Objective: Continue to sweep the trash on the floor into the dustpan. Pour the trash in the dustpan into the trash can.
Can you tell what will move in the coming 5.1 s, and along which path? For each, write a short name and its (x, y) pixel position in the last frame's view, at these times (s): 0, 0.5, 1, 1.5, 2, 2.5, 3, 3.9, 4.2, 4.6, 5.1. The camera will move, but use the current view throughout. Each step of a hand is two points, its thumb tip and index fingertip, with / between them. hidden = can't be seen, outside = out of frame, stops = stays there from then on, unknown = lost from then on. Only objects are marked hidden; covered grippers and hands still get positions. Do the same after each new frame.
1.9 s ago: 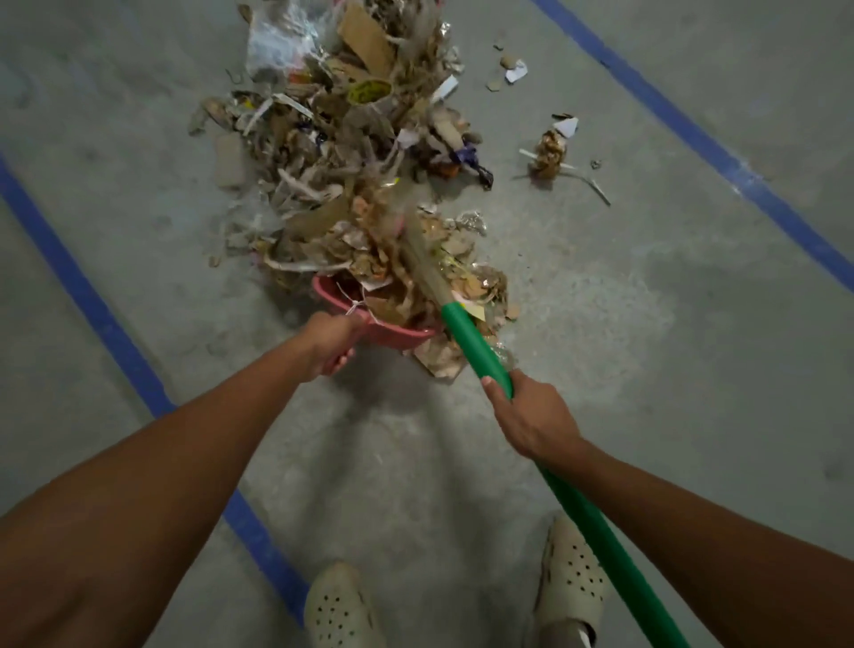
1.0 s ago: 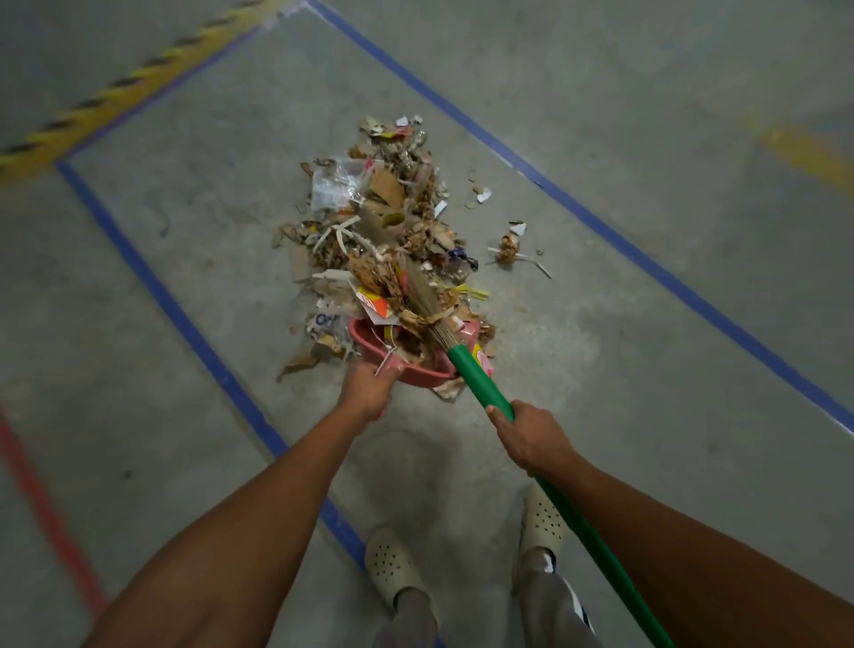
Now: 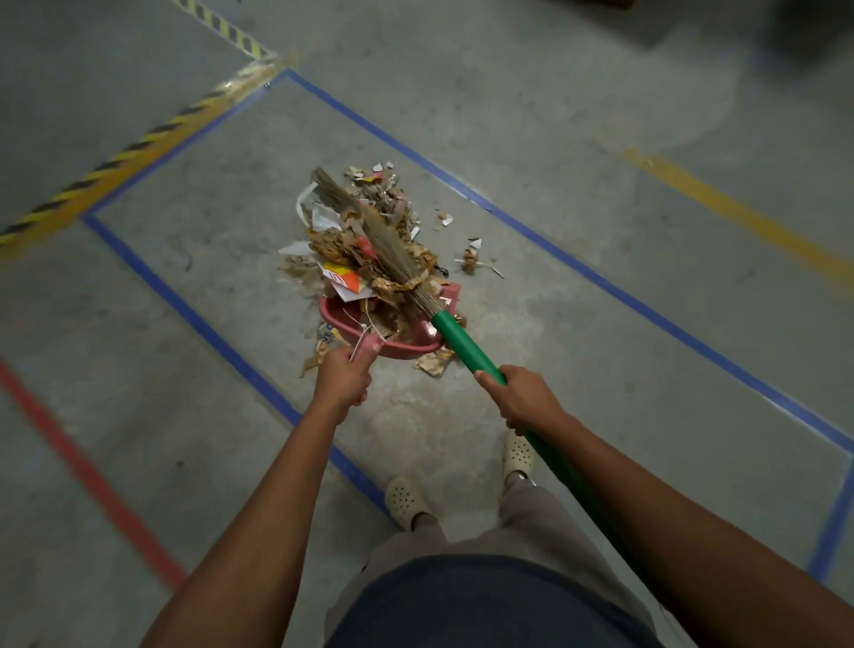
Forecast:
pink plastic dustpan: (384, 321) (429, 295) (459, 348) (517, 524) outside outside outside outside outside outside outside
grass broom with green handle: (460, 342) (506, 306) (543, 349) (618, 507) outside outside outside outside outside outside outside
bunch of brown scraps with orange wrapper: (360, 265) (355, 256) (344, 292) (347, 377) (299, 535) outside outside outside outside outside outside
left hand: (377, 336)/(372, 365) (423, 322)/(421, 345) (458, 386)/(457, 415) (518, 578)/(513, 607) outside outside outside outside outside outside outside
right hand: (477, 372)/(491, 388) (533, 335)/(543, 349) (576, 380)/(584, 389) (662, 544)/(665, 544) outside outside outside outside outside outside outside

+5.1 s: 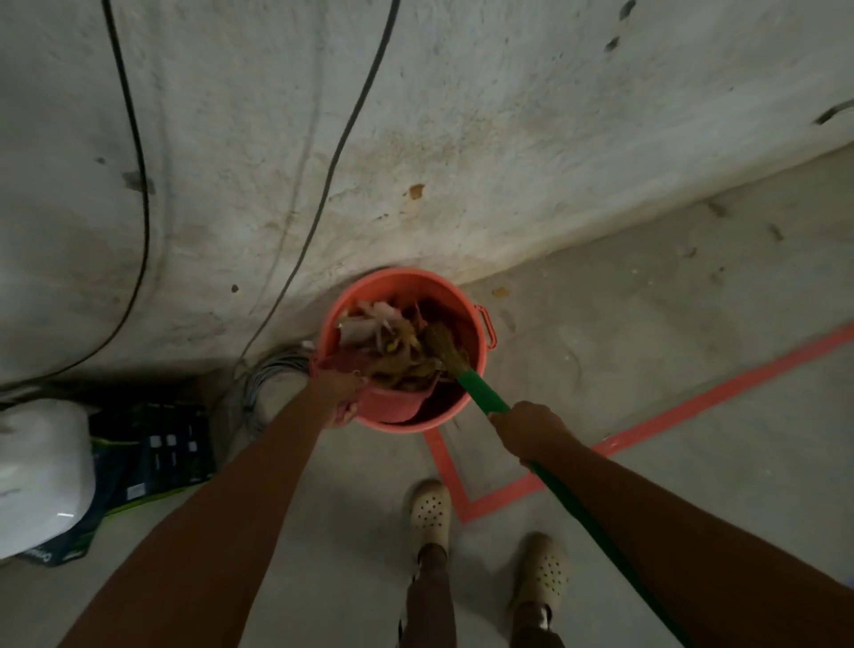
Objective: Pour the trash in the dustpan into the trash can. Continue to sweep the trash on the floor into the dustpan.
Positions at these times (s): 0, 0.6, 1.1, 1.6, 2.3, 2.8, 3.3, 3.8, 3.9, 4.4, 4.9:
pink plastic dustpan: (378, 387) (343, 396) (403, 456) outside outside outside outside outside outside outside outside
grass broom with green handle: (491, 404) (491, 458) outside outside outside outside outside outside outside outside outside
left hand: (363, 385)/(357, 391) (337, 402)/(334, 394) (384, 544)/(365, 581) outside outside outside outside outside outside outside outside
right hand: (493, 412)/(512, 435) (490, 464)/(511, 510) outside outside outside outside outside outside outside outside outside

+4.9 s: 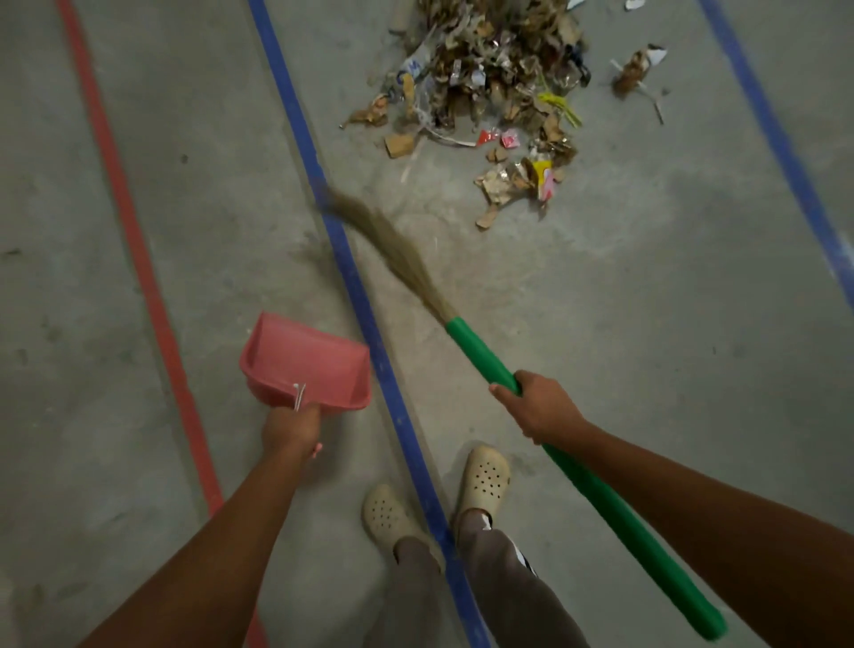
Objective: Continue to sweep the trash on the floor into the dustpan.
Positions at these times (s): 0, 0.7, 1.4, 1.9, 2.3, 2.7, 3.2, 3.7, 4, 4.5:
pink plastic dustpan: (307, 365) (300, 325) (323, 219) (358, 138) (369, 88) (381, 74) (364, 61) (339, 88) (341, 63) (344, 1)
grass broom with green handle: (487, 363) (521, 284) (438, 250) (531, 141) (528, 114) (517, 149) (472, 215) (391, 261) (392, 187) (414, 127)
pile of paper and plastic scraps: (487, 67) (487, 67) (487, 67) outside outside (490, 3) (490, 3) (490, 3) (484, 4) outside
left hand: (312, 397)/(314, 428) (303, 364)/(304, 383) (315, 256)/(309, 276) (348, 180)/(344, 197) (357, 124)/(347, 148) (353, 105)/(334, 121) (333, 89)/(311, 102) (310, 105)/(291, 116) (312, 78)/(293, 87) (312, 12)/(289, 22)
right hand: (491, 382)/(509, 397) (513, 299)/(523, 326) (432, 252)/(452, 269) (530, 156)/(539, 178) (522, 134)/(525, 161) (499, 165)/(492, 197) (449, 214)/(439, 250) (380, 256)/(361, 271) (380, 183)/(388, 206) (385, 143)/(402, 163)

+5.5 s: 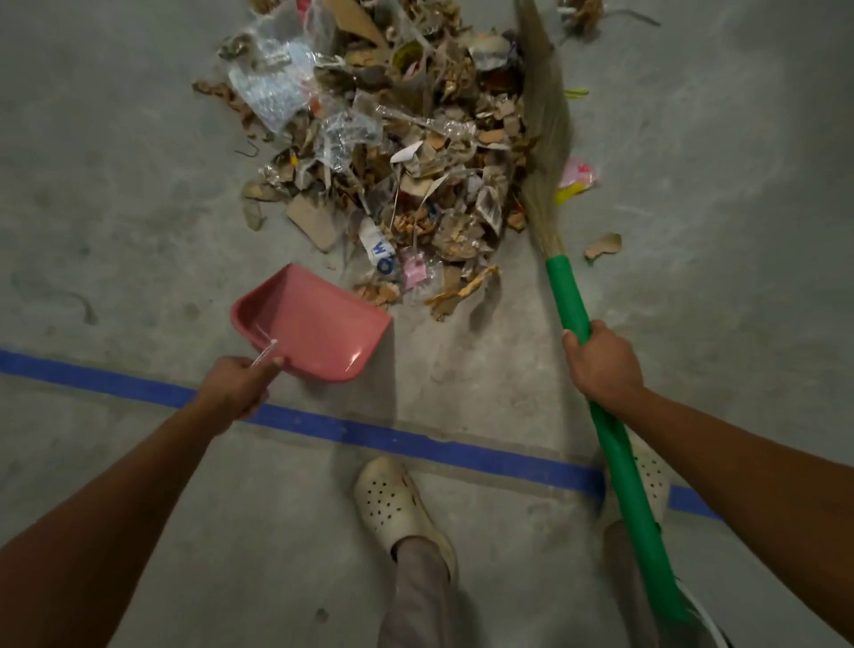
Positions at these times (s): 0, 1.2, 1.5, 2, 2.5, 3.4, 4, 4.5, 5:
pink plastic dustpan: (311, 323) (440, 227) (441, 228) (437, 228) (467, 177) hidden hidden hidden hidden
grass broom with green handle: (570, 305) (526, 288) (564, 256) (514, 280) (589, 238) hidden hidden hidden hidden
pile of paper and plastic scraps: (387, 127) (352, 100) (346, 92) (341, 92) (334, 85) stops
bunch of cardboard and clear plastic scraps: hidden (433, 201) (434, 202) (421, 188) (458, 131) hidden hidden hidden hidden
left hand: (285, 351)/(265, 388) (429, 251)/(422, 274) (424, 254)/(420, 284) (433, 239)/(429, 259) (470, 216)/(457, 228) unknown
right hand: (568, 332)/(583, 345) (541, 324)/(554, 331) (564, 287)/(571, 298) (525, 307)/(536, 317) (607, 260)/(619, 270) unknown

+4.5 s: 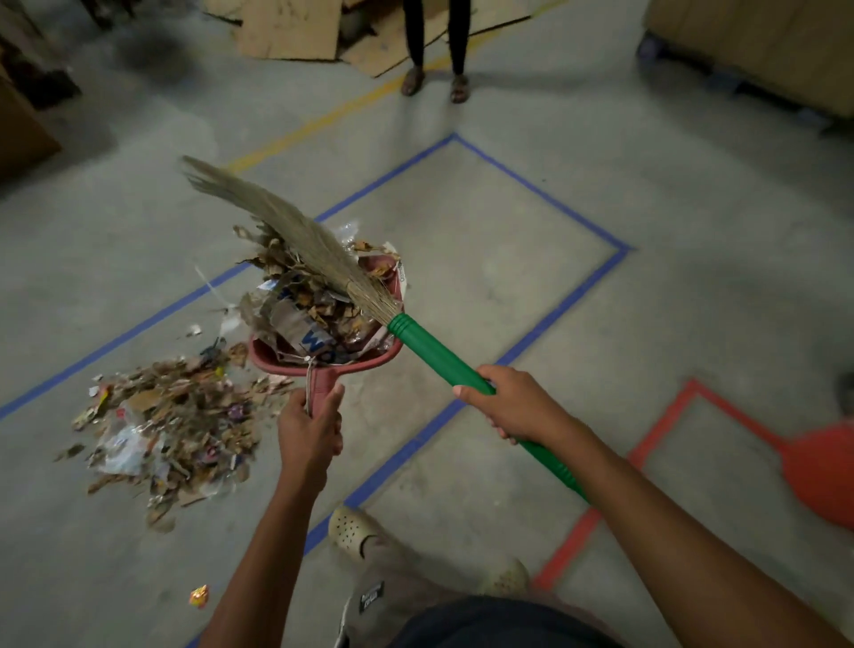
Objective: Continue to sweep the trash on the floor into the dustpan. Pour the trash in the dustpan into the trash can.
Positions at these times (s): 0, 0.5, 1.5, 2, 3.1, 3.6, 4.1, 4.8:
pink plastic dustpan: (327, 327) (578, 278) outside outside hidden outside outside outside
grass broom with green handle: (427, 347) (677, 335) outside outside outside outside outside outside
bunch of cardboard and clear plastic scraps: (318, 301) (523, 261) outside outside outside stops
left hand: (336, 387)/(332, 389) (568, 336)/(554, 333) outside outside unknown
right hand: (454, 387)/(472, 398) (698, 390)/(706, 409) outside outside outside outside outside outside

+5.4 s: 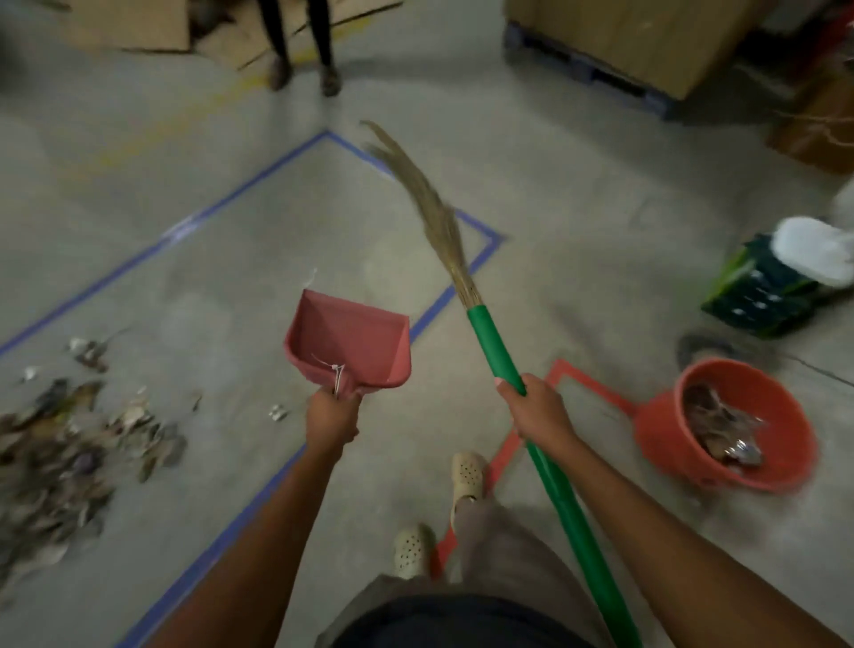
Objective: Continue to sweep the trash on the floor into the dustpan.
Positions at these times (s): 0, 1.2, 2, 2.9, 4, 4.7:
pink plastic dustpan: (348, 343) (197, 529) (36, 630) outside outside (1, 589)
grass broom with green handle: (496, 351) (328, 481) (192, 496) (52, 626) (47, 541) (116, 431)
pile of paper and plastic scraps: (53, 468) (53, 468) (53, 468) (53, 468) outside outside
left hand: (358, 391)/(350, 403) (213, 554)/(212, 561) (70, 643)/outside outside outside outside
right hand: (496, 378)/(509, 400) (327, 490)/(337, 499) (189, 506)/(204, 514) (66, 626)/(89, 607) (64, 551)/(82, 553) (115, 436)/(134, 442)

